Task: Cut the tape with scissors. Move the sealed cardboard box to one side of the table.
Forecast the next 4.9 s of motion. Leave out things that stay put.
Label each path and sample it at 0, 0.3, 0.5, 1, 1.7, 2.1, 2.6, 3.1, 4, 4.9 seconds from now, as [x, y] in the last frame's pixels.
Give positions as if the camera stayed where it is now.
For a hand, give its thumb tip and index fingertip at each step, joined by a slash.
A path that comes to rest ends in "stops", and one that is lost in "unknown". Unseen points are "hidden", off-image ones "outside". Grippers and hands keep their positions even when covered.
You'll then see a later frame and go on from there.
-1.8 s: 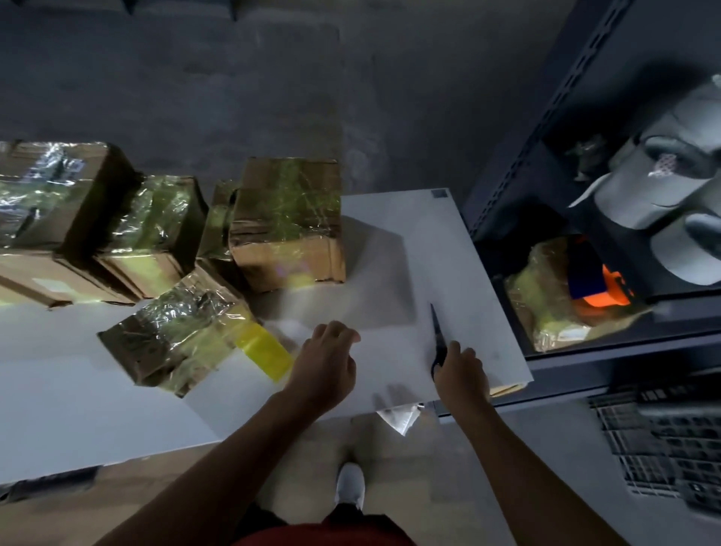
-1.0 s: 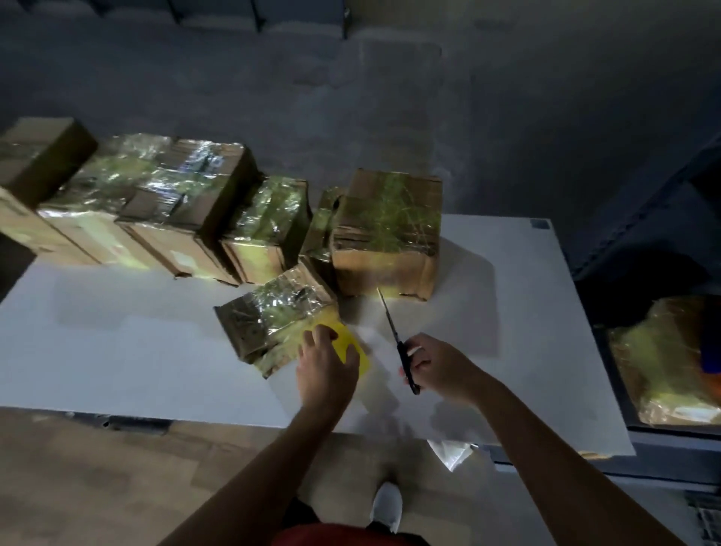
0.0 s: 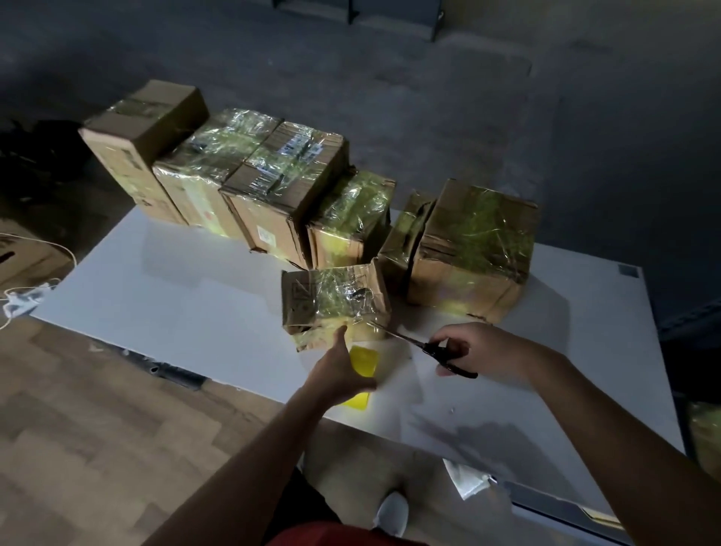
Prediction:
black scissors: [431, 349] [444, 345] [443, 343] [413, 335] [412, 332] [415, 329] [449, 365] [514, 389] [520, 398] [520, 398]
yellow tape roll: [359, 376] [361, 375] [362, 375] [362, 375] [361, 375] [361, 377] [379, 390] [484, 401] [476, 394] [476, 394]
left hand: [375, 384]/[343, 322] [381, 380]/[332, 319] [380, 379]/[330, 318] [381, 381]/[329, 320] [380, 381]/[329, 319] [378, 389]/[329, 319] [382, 392]/[370, 377] [468, 397]/[430, 361] [387, 318]/[390, 317] [359, 323]/[368, 293]
right hand: [431, 371]/[427, 353] [440, 363]/[437, 348] [438, 359]/[438, 350] [409, 348]/[410, 338] [408, 347]/[409, 335] [411, 349]/[414, 337] [448, 384]/[455, 379] [528, 407]/[530, 391] [405, 323]/[404, 313] [365, 320]/[388, 297]

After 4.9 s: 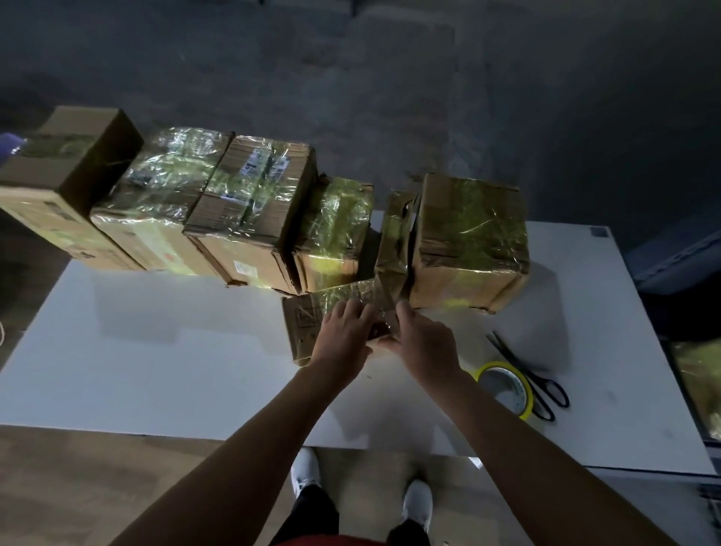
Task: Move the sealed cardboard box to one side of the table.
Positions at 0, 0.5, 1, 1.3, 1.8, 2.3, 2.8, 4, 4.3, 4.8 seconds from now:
small taped cardboard box: [332, 319] [360, 348] [366, 355] [367, 354] [374, 355] [381, 344] [397, 334] [373, 255] [378, 245] [456, 209]
left hand: [372, 346]/[375, 313] [355, 310]/[334, 304] [361, 301]/[349, 333] [359, 303]/[357, 329] [341, 308]/[354, 336] [368, 307]/[359, 315] [354, 302]/[363, 311] [319, 210]/[339, 206] [322, 213]/[357, 211] [375, 167]/[392, 170]
right hand: [378, 343]/[397, 313] [410, 322]/[416, 295] [367, 303]/[379, 316] [388, 304]/[383, 332] [384, 306]/[398, 303] [412, 293]/[418, 304] [412, 273]/[416, 271] [385, 188]/[386, 196] [424, 164]/[406, 178] [496, 182]/[508, 174]

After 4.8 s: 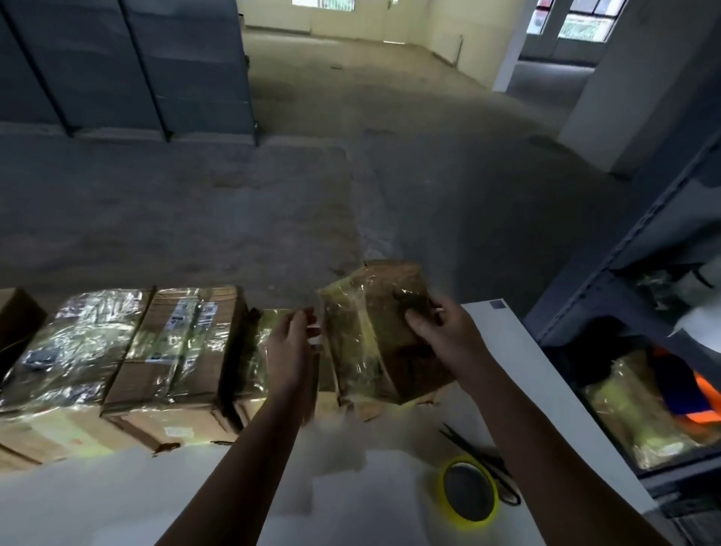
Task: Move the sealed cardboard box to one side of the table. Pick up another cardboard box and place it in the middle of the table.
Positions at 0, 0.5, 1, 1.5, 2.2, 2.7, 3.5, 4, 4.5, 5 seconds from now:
small taped cardboard box: [381, 332] [481, 301] [494, 337] [490, 332] stops
larger taped cardboard box with label: [394, 405] [394, 405] [394, 405] [394, 405] [422, 336] [398, 406] [377, 514] outside outside [313, 517]
left hand: [303, 312]/[319, 310] [473, 270]/[471, 275] [505, 318]/[498, 314] [424, 313]/[420, 303] [376, 329]/[374, 329] [350, 369]/[368, 390] [299, 502]/[309, 502] [311, 510]/[313, 519] [283, 513]/[288, 529] [244, 500]/[219, 484]
right hand: [406, 309]/[414, 298] [513, 265]/[522, 276] [522, 323]/[522, 330] [453, 315]/[450, 312] [440, 308]/[448, 299] [453, 335]/[449, 342] [394, 436]/[412, 382] [377, 454]/[382, 433] [377, 453]/[376, 473] [362, 472]/[388, 446]

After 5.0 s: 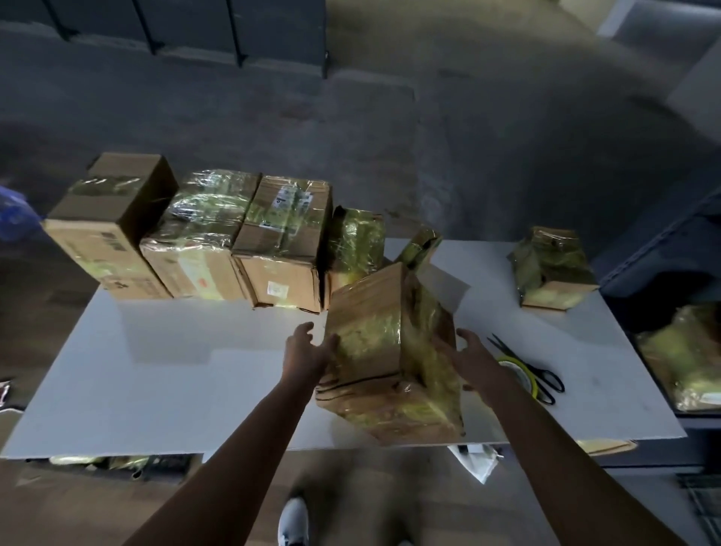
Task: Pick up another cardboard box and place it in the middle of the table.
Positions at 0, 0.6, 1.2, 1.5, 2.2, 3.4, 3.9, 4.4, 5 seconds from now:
yellow tape roll: [515, 381] [515, 381] [515, 381] [515, 381] [515, 381] [515, 381] [510, 383] [502, 355] [480, 282]
left hand: [337, 334]/[314, 325] [347, 346]/[340, 371] [326, 348]/[330, 356] [332, 314]/[334, 324] [382, 319]/[346, 304] [395, 319]/[380, 271] [488, 322]/[490, 323] [486, 321]/[491, 319] [435, 275]/[454, 293]
right hand: [430, 336]/[450, 329] [413, 334]/[424, 333] [433, 332]/[452, 320] [422, 336]/[432, 338] [401, 317]/[425, 325] [427, 308]/[428, 322] [517, 360]/[519, 368] [519, 355]/[525, 348] [499, 287]/[512, 261]

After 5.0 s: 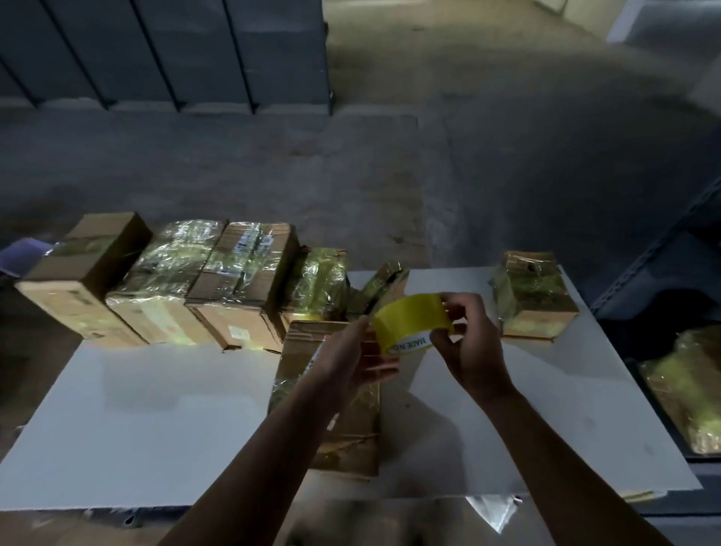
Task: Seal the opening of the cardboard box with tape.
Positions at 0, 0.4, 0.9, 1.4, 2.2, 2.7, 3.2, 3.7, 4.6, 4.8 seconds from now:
yellow tape roll: [411, 323] [384, 325] [370, 319] [378, 304] [371, 321] [370, 322] [375, 339] [379, 324] [357, 352] [345, 354]
left hand: [366, 318]/[389, 335] [334, 318]/[353, 331] [349, 319]/[349, 324] [343, 313]/[351, 314] [336, 325]/[336, 333] [334, 311]/[341, 302] [342, 316]/[342, 321] [349, 335]/[352, 343] [279, 339]/[273, 357] [276, 347]/[272, 366]
right hand: [431, 328]/[440, 301] [406, 333]/[412, 303] [390, 328]/[392, 286] [397, 308]/[404, 275] [390, 303]/[397, 295] [388, 298]/[401, 299] [395, 313]/[386, 321] [402, 286]/[407, 318] [337, 315]/[370, 336] [322, 321]/[353, 338]

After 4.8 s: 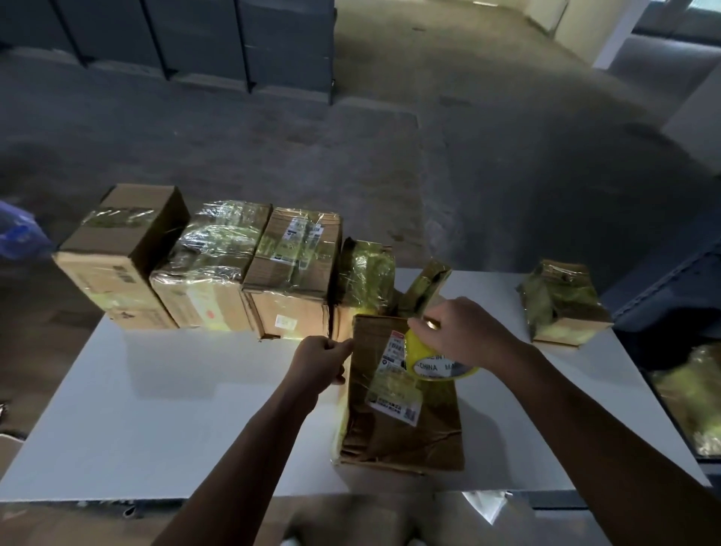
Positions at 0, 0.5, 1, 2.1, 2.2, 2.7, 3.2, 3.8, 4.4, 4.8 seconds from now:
yellow tape roll: [439, 352] [420, 353] [419, 354] [476, 358] [476, 355] [490, 358] [490, 375] [488, 376] [431, 344] [406, 332]
larger taped cardboard box with label: [400, 393] [395, 392] [397, 393] [416, 397] [414, 397] [414, 400] [426, 399] [416, 399] [366, 393] [352, 389]
left hand: [352, 340]/[348, 360] [343, 342]/[336, 367] [353, 349]/[359, 378] [374, 355]/[355, 356] [374, 355]/[354, 356] [375, 354]/[353, 354] [439, 398]/[430, 352] [486, 428]/[451, 360] [401, 389]/[379, 330] [383, 388]/[379, 332]
right hand: [409, 318]/[445, 337] [385, 316]/[418, 335] [388, 320]/[417, 337] [448, 325]/[484, 343] [446, 326]/[486, 341] [449, 337]/[493, 340] [449, 350]/[481, 358] [453, 350]/[484, 363] [429, 316]/[425, 333] [380, 293]/[413, 316]

